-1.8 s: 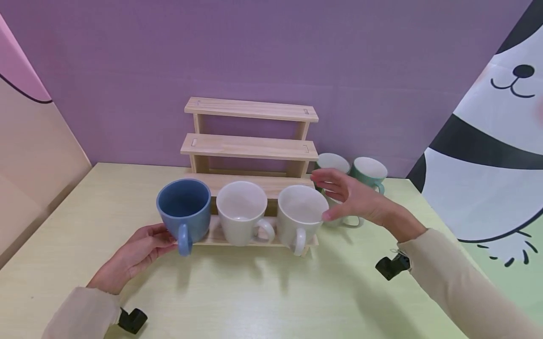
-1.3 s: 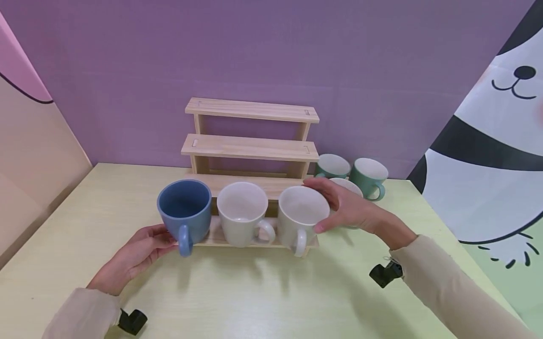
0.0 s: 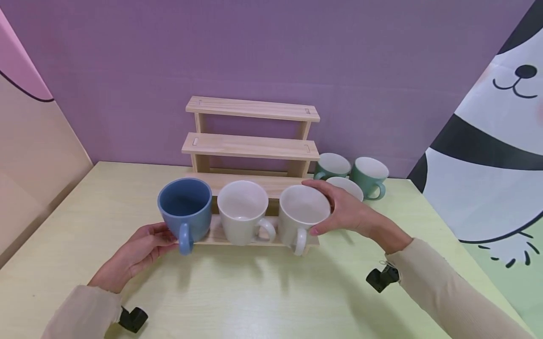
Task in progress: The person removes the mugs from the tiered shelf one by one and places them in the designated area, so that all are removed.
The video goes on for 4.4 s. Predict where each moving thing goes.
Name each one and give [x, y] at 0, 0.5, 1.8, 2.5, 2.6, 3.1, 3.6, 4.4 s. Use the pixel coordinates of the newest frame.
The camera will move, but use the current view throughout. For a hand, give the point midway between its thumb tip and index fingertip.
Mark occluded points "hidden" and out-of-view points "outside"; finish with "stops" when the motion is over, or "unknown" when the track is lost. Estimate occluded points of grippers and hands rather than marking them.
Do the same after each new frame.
white mug: [303, 217] [311, 217] [351, 226] [379, 230] [382, 230] [397, 227] [398, 218] [393, 212]
right hand: [315, 206] [322, 207] [362, 216] [389, 221] [394, 221] [409, 218] [411, 210] [403, 204]

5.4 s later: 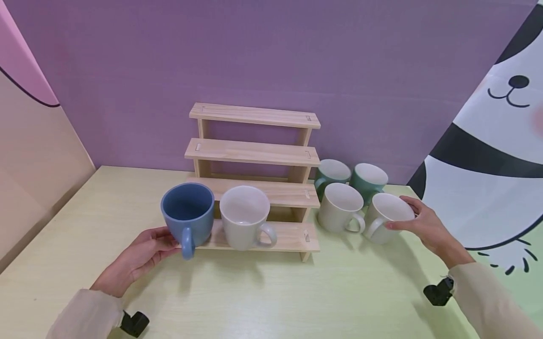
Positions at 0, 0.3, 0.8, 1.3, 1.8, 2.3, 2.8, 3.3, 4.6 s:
right hand: [397, 209] [396, 207] [394, 205] [393, 203] [397, 197] [401, 190] [395, 186] [373, 190] [323, 196]

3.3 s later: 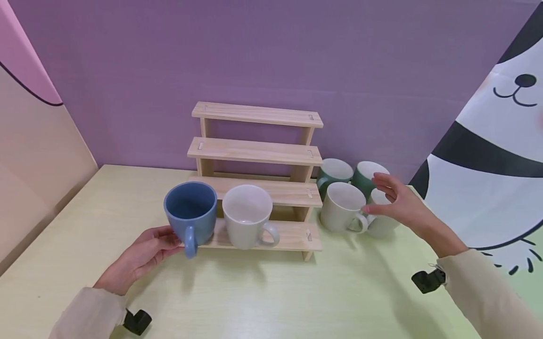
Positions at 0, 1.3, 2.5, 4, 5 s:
white mug: [248, 217] [248, 217] [248, 217] [247, 216] [278, 223]
right hand: [375, 190] [326, 196] [271, 201] [259, 203] [288, 212]

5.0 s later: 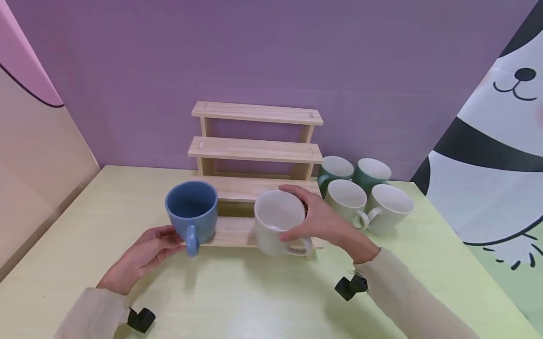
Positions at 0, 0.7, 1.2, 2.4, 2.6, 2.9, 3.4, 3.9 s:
white mug: [279, 221] [311, 227] [335, 230] [383, 241] [393, 243] [405, 246] [414, 248] [416, 249]
right hand: [289, 210] [321, 214] [344, 218] [392, 227] [402, 228] [413, 232] [423, 236] [425, 238]

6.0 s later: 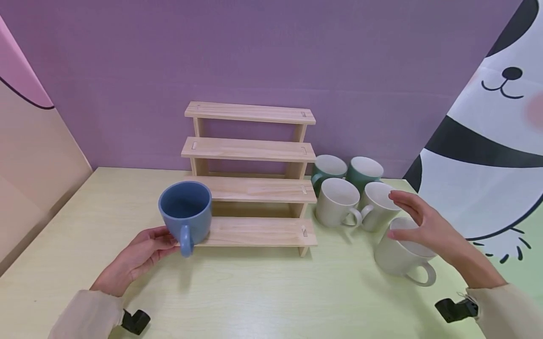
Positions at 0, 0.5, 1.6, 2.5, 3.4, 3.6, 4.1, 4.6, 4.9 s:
right hand: [395, 210] [372, 206] [322, 198] [282, 200] [239, 197] [229, 197] [209, 199] [202, 200] [202, 200]

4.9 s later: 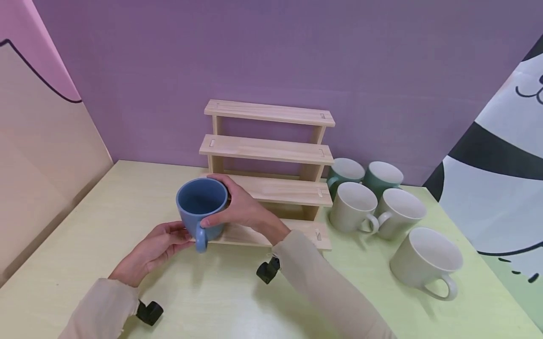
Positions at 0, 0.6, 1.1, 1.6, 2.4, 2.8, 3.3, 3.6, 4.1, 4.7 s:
blue mug: [203, 208] [210, 212] [234, 215] [259, 222] [315, 228] [339, 231] [358, 235] [365, 238] [367, 241] [366, 243]
right hand: [218, 197] [224, 201] [247, 205] [270, 211] [326, 217] [350, 220] [371, 224] [378, 226] [379, 232] [378, 234]

